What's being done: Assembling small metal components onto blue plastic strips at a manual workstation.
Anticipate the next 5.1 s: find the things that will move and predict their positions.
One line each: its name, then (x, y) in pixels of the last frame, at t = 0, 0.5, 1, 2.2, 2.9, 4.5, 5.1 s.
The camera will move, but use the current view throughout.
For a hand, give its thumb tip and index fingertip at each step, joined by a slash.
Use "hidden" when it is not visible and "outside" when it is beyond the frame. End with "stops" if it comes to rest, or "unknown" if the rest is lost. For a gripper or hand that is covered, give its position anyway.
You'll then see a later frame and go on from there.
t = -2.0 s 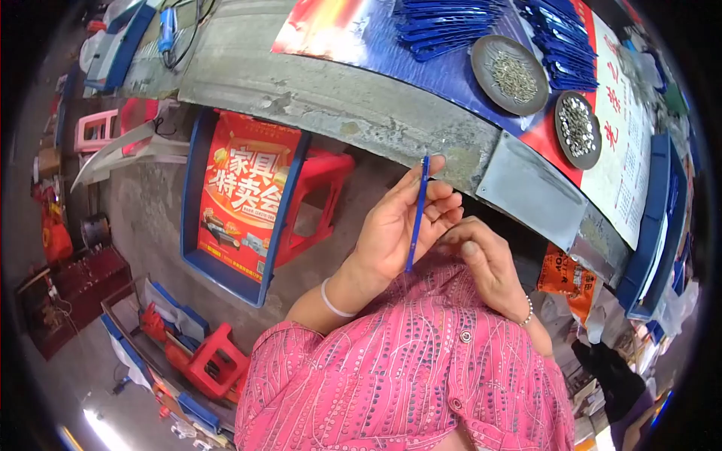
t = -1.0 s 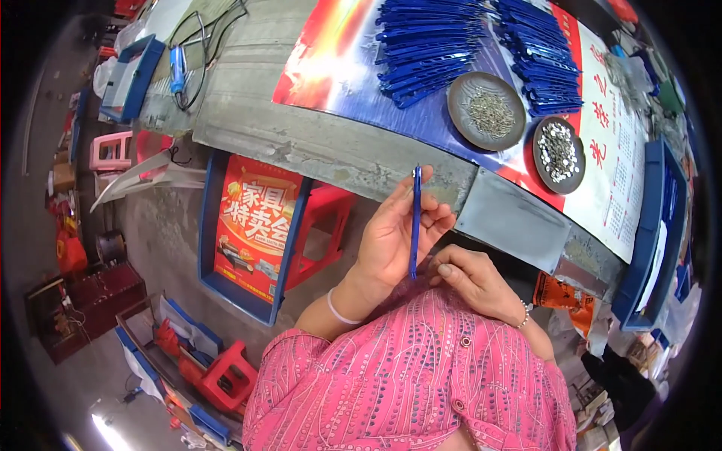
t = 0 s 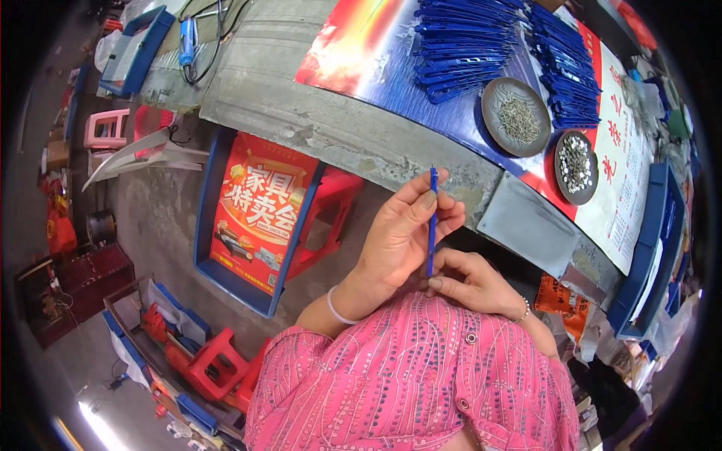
blue plastic strip: (432, 222) (266, 210) (285, 263) hidden hidden hidden hidden
left hand: (427, 199)/(440, 171) (265, 219)/(266, 209) (283, 268)/(282, 264) (291, 223)/(291, 213) (459, 115)/(464, 106) (444, 98)/(446, 90) (419, 107)/(416, 101)
right hand: (432, 284)/(433, 280) (424, 274)/(422, 267) (404, 281)/(404, 272) (415, 282)/(412, 270) (506, 282)/(501, 272) (561, 232)/(581, 210) (544, 240)/(557, 222)

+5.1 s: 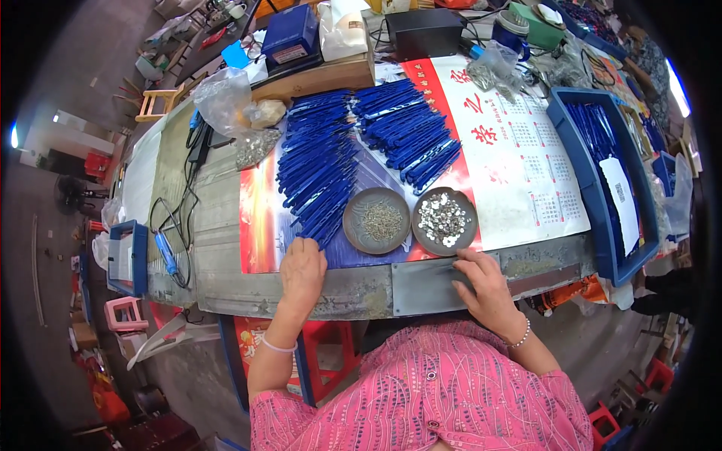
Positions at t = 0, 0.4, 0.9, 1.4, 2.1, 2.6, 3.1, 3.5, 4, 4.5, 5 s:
blue plastic strip: (328, 233) (315, 256) (402, 308) (406, 293) (397, 307) (395, 302) (389, 301) (388, 303) (398, 310) (419, 336) (416, 340)
small metal pin: hidden hidden hidden hidden hidden hidden hidden (379, 220) (407, 284) (410, 323) (405, 332)
left hand: (320, 252)/(314, 251) (304, 282)/(298, 279) (388, 323)/(382, 314) (403, 306)/(403, 291) (394, 315)/(397, 302) (393, 310)/(395, 299) (386, 310)/(387, 301) (386, 310)/(387, 302) (395, 314)/(394, 304) (409, 340)/(407, 332) (407, 343)/(400, 334)
right hand: (461, 284)/(460, 265) (442, 288)/(440, 270) (413, 302)/(407, 288) (463, 247)/(461, 234) (398, 226)/(396, 224) (393, 222)/(395, 219) (384, 218)/(389, 215) (381, 215)/(392, 216) (408, 283)/(413, 276) (416, 325)/(410, 315) (414, 334)/(411, 325)

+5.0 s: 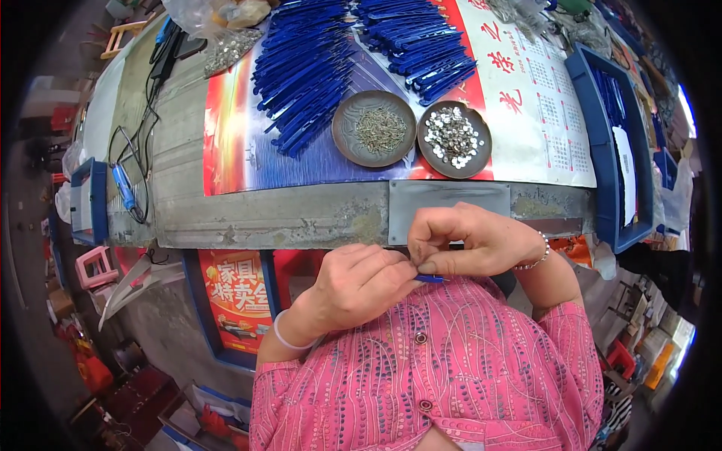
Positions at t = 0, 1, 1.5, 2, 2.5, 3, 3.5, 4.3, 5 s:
blue plastic strip: (425, 278) (412, 267) (430, 249) (408, 232) (412, 218) (413, 217) (430, 216) (435, 230) (452, 218)
small metal pin: (415, 267) hidden hidden (422, 218) (424, 207) hidden hidden hidden hidden
small round metal cap: hidden hidden hidden hidden (477, 206) (471, 220) (430, 230) (444, 234) hidden
left hand: (412, 281)/(408, 270) (402, 268)/(403, 255) (409, 255)/(421, 234) (405, 242)/(409, 224) (413, 231)/(408, 208) (412, 232)/(410, 208) (424, 235)/(428, 204) (432, 241)/(434, 223) (442, 233)/(447, 212)
right hand: (427, 271)/(422, 258) (427, 273)/(434, 253) (445, 259)/(448, 235) (469, 187)/(464, 170) (480, 210)/(484, 203) (468, 226)/(478, 222) (438, 234)/(443, 230) (442, 240)/(449, 223) (461, 228)/(462, 205)

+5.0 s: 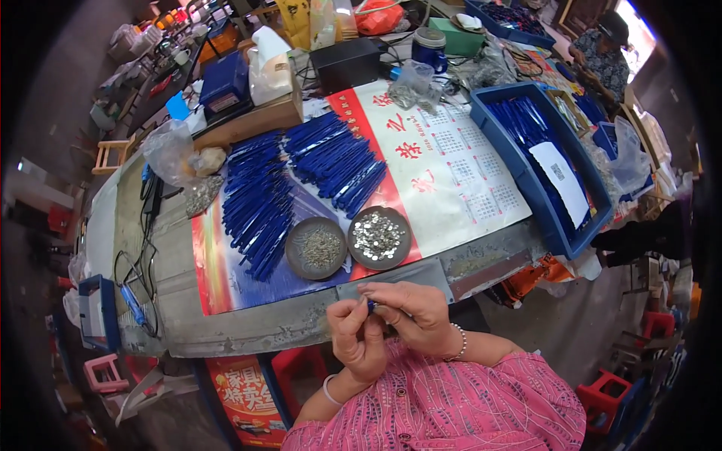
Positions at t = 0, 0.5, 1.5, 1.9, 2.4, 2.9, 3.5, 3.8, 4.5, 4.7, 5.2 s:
blue plastic strip: (370, 304) (379, 302) (383, 306) (368, 301) (388, 315) (396, 327) (393, 321) (383, 310) (343, 301) (363, 292) (369, 296)
left hand: (371, 316)/(364, 301) (381, 314)/(375, 300) (384, 321)/(380, 302) (374, 320)/(373, 300) (393, 332)/(388, 310) (397, 340)/(389, 328) (393, 336)/(384, 328) (384, 324)/(376, 311) (352, 312)/(344, 296) (366, 306)/(362, 293) (372, 308)/(369, 288)
right hand: (378, 309)/(370, 294) (378, 307)/(379, 295) (374, 316)/(392, 307) (372, 302)/(387, 301) (411, 322)/(443, 273) (400, 330)/(416, 321) (393, 319)/(407, 301) (414, 273)/(419, 276) (391, 154)/(392, 152) stops

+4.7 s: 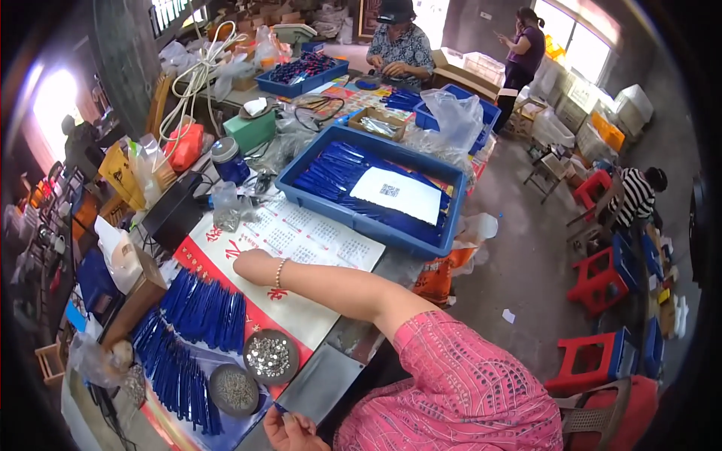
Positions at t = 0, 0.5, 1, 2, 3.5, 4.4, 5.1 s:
blue plastic strip: (280, 408) (285, 408) (293, 405) (294, 401) (296, 411) (311, 399) (308, 411)
left hand: (290, 416)/(280, 409) (294, 416)/(281, 403) (299, 416)/(283, 407) (301, 409)/(290, 398) (307, 420)/(290, 416) (322, 411)/(308, 403) (316, 419)/(303, 417)
right hand: (249, 273)/(248, 272) (246, 278)/(245, 274) (259, 262)/(263, 254) (259, 291)/(259, 288) (299, 413)/(293, 406) (304, 408)/(315, 401) (305, 388)/(295, 343)

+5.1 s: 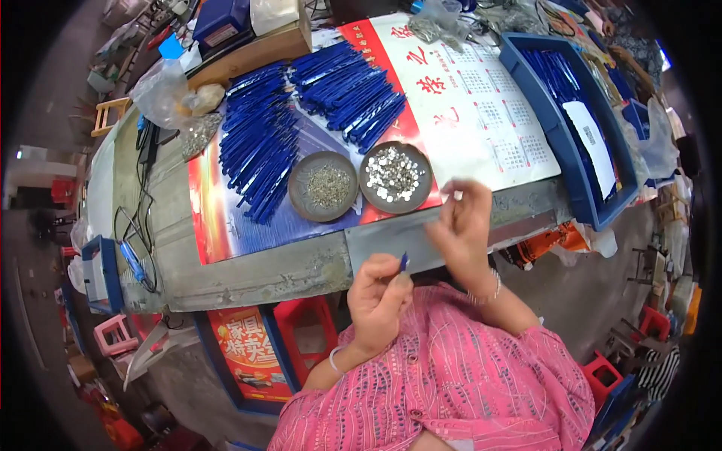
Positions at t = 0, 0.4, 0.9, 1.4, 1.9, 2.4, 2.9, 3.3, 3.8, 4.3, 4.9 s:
blue plastic strip: (403, 263) (400, 260) (399, 255) (400, 260) (409, 264) (423, 241) (395, 227) (410, 223) (409, 228) (425, 230) (419, 222)
left hand: (402, 278)/(393, 266) (403, 279)/(396, 264) (400, 280)/(391, 270) (397, 279)/(392, 267) (405, 280)/(401, 268) (419, 244)/(427, 231) (395, 237)/(410, 225) (429, 230)/(443, 219) (406, 243)/(406, 218) (417, 255)/(413, 230) (415, 249)/(410, 227)
right hand: (419, 236)/(449, 184) (397, 249)/(409, 267) (400, 259)/(416, 269) (396, 264)/(414, 273) (406, 271)/(420, 277) (477, 241)/(480, 248) (472, 242)/(474, 247) (471, 243)/(474, 249) (427, 246)/(429, 238) (415, 234)/(427, 235) (418, 225)/(425, 228)

